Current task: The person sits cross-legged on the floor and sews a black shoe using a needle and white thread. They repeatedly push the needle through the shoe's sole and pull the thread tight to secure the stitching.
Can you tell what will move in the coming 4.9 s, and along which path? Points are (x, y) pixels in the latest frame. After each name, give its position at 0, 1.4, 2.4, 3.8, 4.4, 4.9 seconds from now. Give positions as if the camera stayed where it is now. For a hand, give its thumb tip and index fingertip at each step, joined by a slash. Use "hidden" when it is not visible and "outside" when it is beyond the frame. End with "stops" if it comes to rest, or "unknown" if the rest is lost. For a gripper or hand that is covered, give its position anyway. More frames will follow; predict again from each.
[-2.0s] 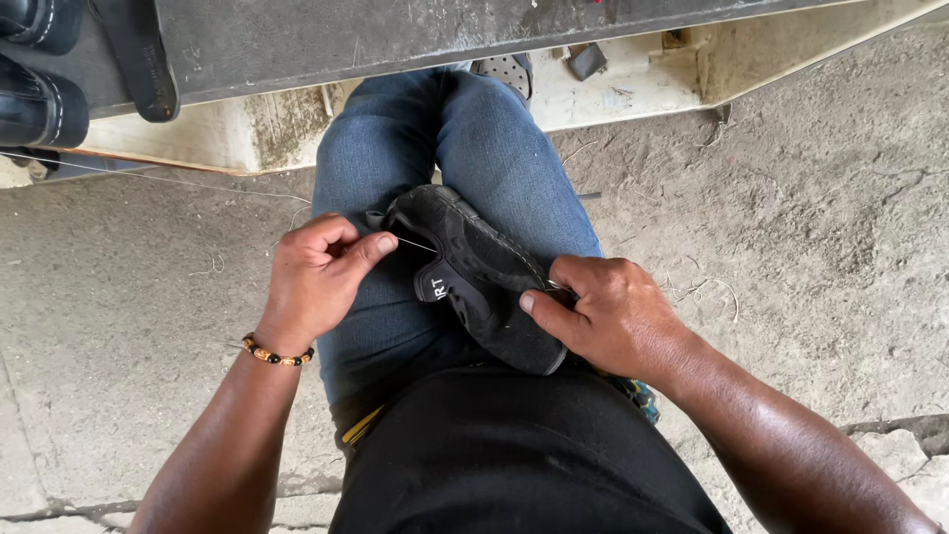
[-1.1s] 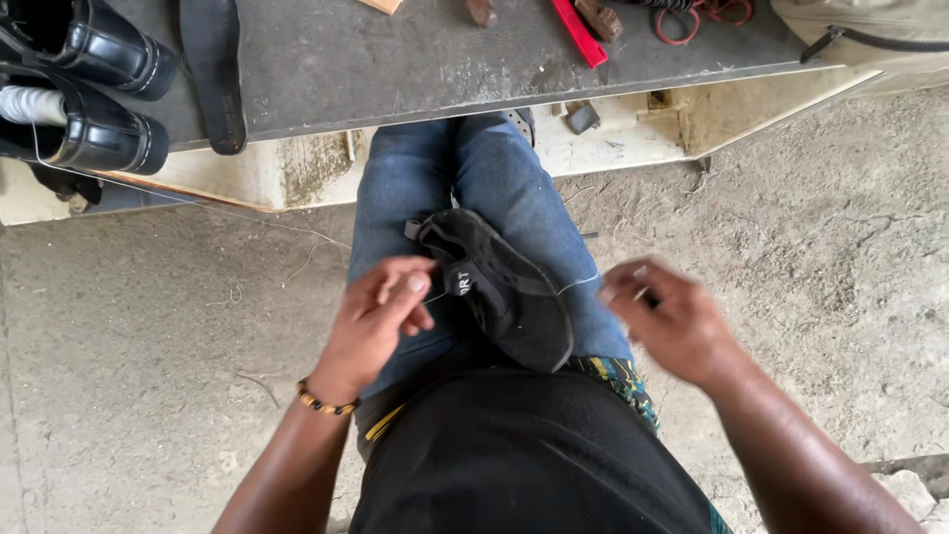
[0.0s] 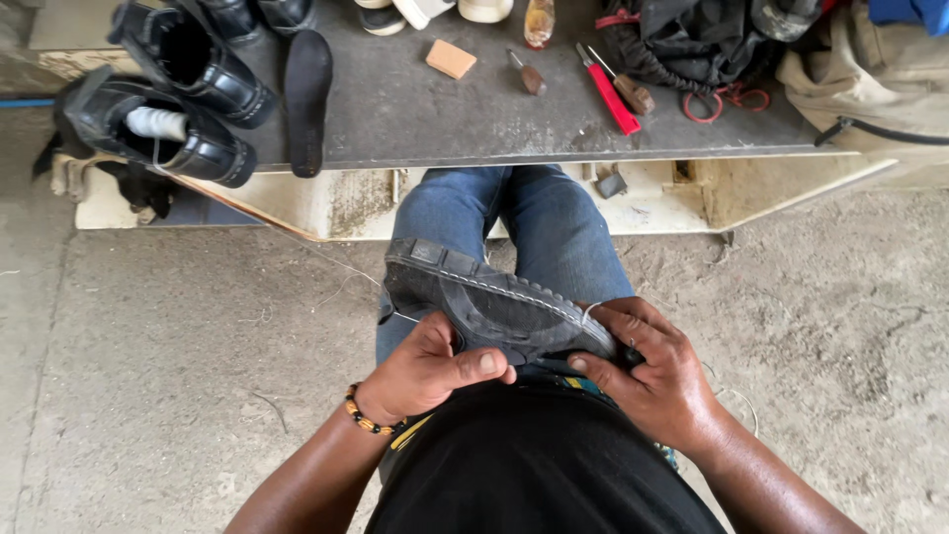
black shoe: (497, 307) (481, 333) (490, 323) stops
red-handled stitching awl: (629, 353) (600, 345) (607, 340) stops
left hand: (507, 370)/(510, 388) (481, 350)/(490, 345) (488, 346)/(501, 348) (486, 343)/(480, 358) (484, 348)/(499, 353) (488, 349)/(502, 352)
right hand: (576, 367)/(582, 319) (554, 388)/(561, 341) (560, 375)/(567, 333) (562, 365)/(566, 332) (563, 361)/(570, 331) (559, 378)/(565, 333)

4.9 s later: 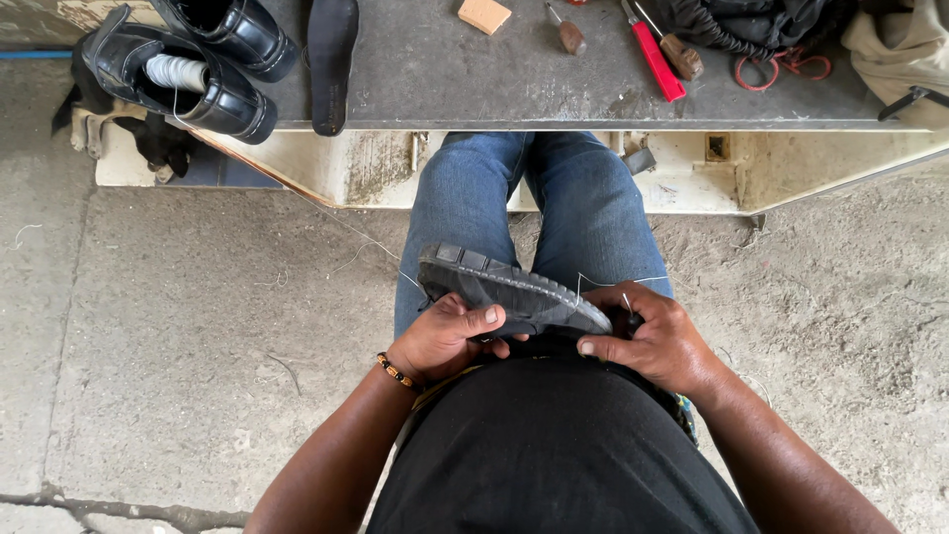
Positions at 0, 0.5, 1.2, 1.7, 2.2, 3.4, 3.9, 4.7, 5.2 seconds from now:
black shoe: (512, 297) (513, 297) (547, 300) (551, 298) (549, 299) (546, 305) (547, 302) (546, 303) (559, 295)
red-handled stitching awl: (632, 316) (622, 333) (634, 351) (630, 343) (627, 337) (610, 337) (604, 335) (613, 331) (653, 313)
white thread: (596, 283) (596, 283) (596, 283) (596, 283) (596, 283) (596, 283) (596, 283) (596, 283) (474, 268)
left hand: (508, 320)/(521, 324) (527, 355)/(529, 350) (533, 326)/(539, 336) (540, 322)/(525, 331) (544, 320)/(528, 331) (539, 342)/(550, 338) (533, 338)/(543, 335) (534, 337)/(554, 327) (425, 283)/(429, 264)
right hand: (579, 353)/(587, 309) (585, 358)/(603, 346) (649, 366)/(624, 358) (636, 355)/(611, 330) (644, 351)/(614, 330) (628, 349)/(620, 353) (618, 349)/(630, 354) (613, 348)/(613, 341) (643, 329)/(640, 317)

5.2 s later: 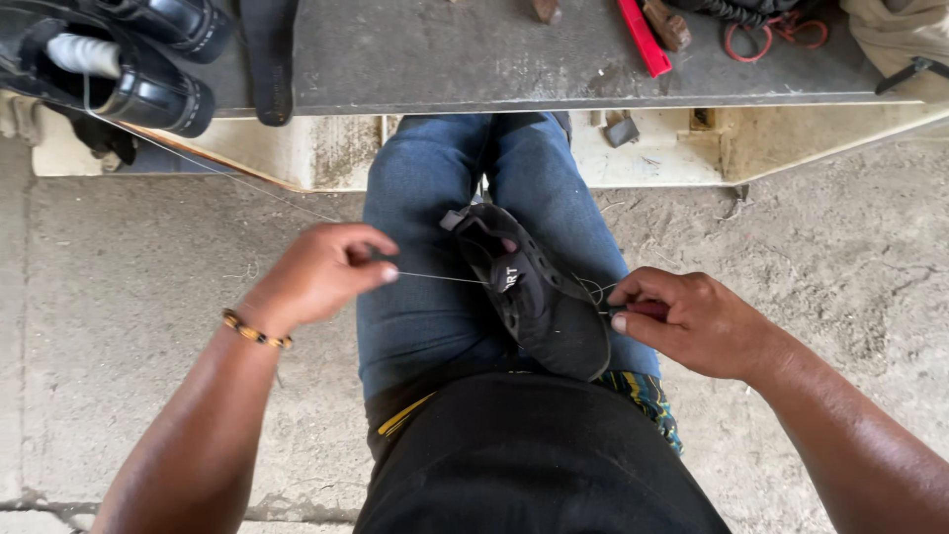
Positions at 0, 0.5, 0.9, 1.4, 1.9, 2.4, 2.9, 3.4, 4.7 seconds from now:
red-handled stitching awl: (635, 310) (642, 297) (640, 303) (621, 315) (626, 312) (627, 309) (614, 318) (606, 320) (633, 317)
white thread: (439, 277) (455, 280) (480, 323) (597, 290) (440, 265) (473, 303) (601, 290) stops
left hand: (391, 286)/(395, 264) (435, 300)/(438, 294) (399, 413)/(423, 406) (500, 306)/(502, 313) (389, 275)/(397, 274) (420, 364)/(436, 358) (491, 306)/(510, 310) (512, 332)/(497, 336) (510, 306)/(500, 305)
right hand: (625, 327)/(621, 314) (625, 318)/(617, 304) (627, 324)/(620, 310) (616, 327)/(611, 323) (618, 327)/(612, 319) (615, 323)/(611, 314) (613, 334)/(608, 327) (602, 329)/(621, 342) (603, 325)/(635, 335)

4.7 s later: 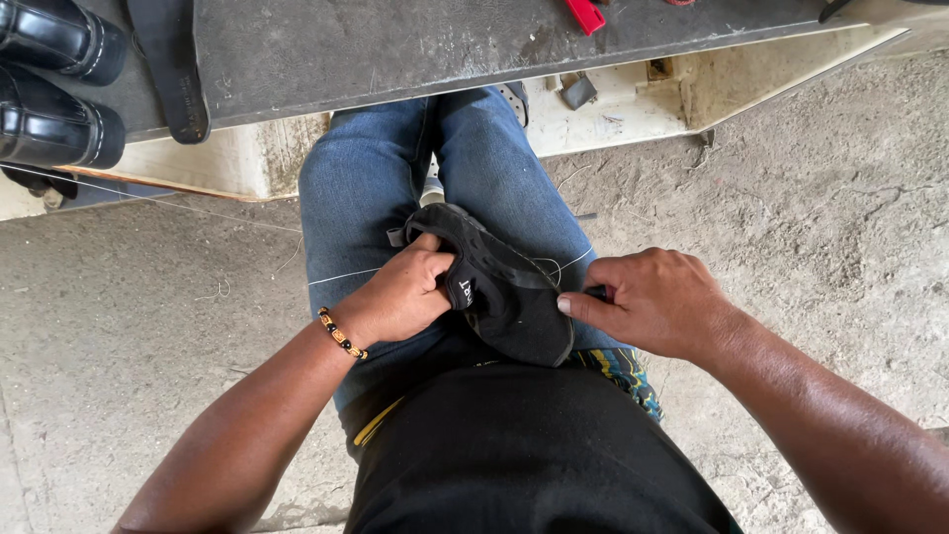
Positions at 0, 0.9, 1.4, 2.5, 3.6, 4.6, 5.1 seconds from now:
red-handled stitching awl: (595, 292) (619, 301) (588, 300) (608, 282) (901, 41) (569, 291) (565, 296)
white thread: (562, 266) (574, 276) (569, 276) (570, 279) (637, 187) (411, 266) (421, 251)
left hand: (472, 297)/(464, 297) (471, 289)/(456, 291) (444, 293)/(442, 292) (428, 278)/(447, 273) (449, 299)/(441, 274) (427, 285)/(411, 268) (392, 251)/(357, 278)
right hand: (565, 306)/(600, 310) (627, 298)/(603, 305) (543, 349)/(572, 308) (601, 295)/(590, 281) (812, 97)/(795, 137) (533, 313)/(573, 317) (541, 308)/(573, 318)

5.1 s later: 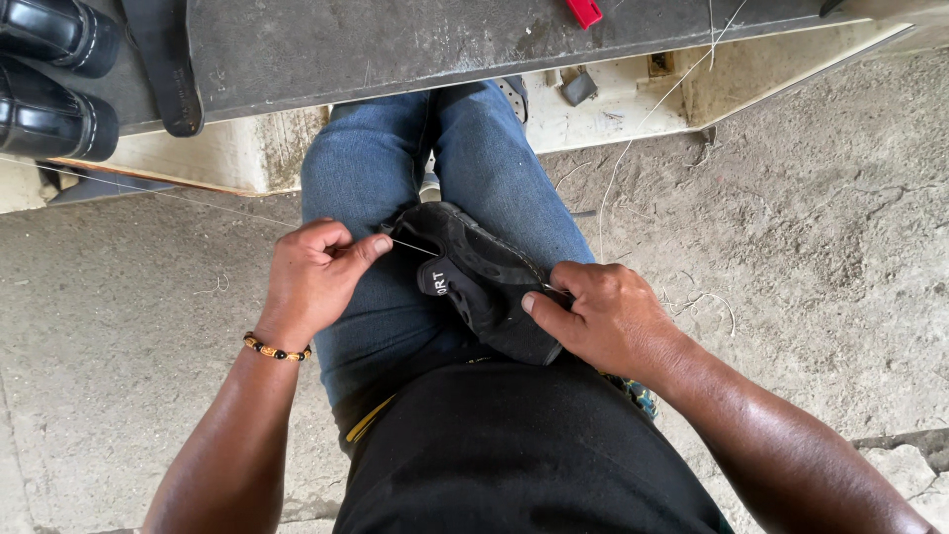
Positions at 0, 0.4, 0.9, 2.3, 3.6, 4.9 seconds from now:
black shoe: (482, 283) (487, 282) (449, 253) (332, 240) (342, 209) (442, 264)
red-handled stitching awl: (558, 292) (650, 280) (588, 316) (572, 276) (571, 270) (558, 270)
white thread: (415, 246) (568, 272) (498, 229) stops
left hand: (385, 246)/(350, 273) (415, 266)/(419, 260) (434, 301)/(442, 284) (341, 204)/(358, 200) (320, 162)/(334, 163) (429, 305)/(392, 321)
right hand: (534, 304)/(566, 315) (591, 276)/(605, 262) (528, 333)/(544, 284) (538, 290)/(529, 275) (537, 283)/(528, 273) (516, 283)/(518, 251)

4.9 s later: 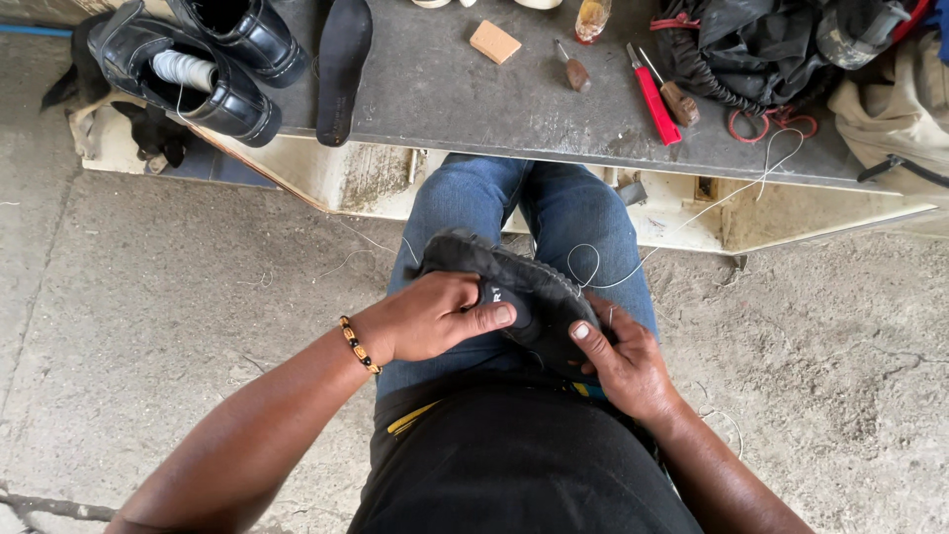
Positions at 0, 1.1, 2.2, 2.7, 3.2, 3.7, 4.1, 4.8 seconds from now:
black shoe: (513, 297) (516, 301) (536, 325) (536, 328) (534, 325) (532, 325) (530, 325) (524, 326)
red-handled stitching awl: (611, 328) (595, 349) (613, 373) stops
left hand: (510, 320)/(465, 331) (544, 318)/(553, 320) (534, 317)/(541, 342) (525, 322)/(534, 344) (531, 319)/(547, 335) (532, 313)/(546, 334) (526, 329)/(546, 341) (515, 344)/(538, 347)
right hand: (574, 329)/(576, 305) (568, 364)/(570, 332) (620, 392)/(599, 364) (625, 386)/(601, 362) (628, 379)/(600, 361) (622, 386)/(597, 362) (618, 381)/(605, 380) (616, 379)/(609, 384)

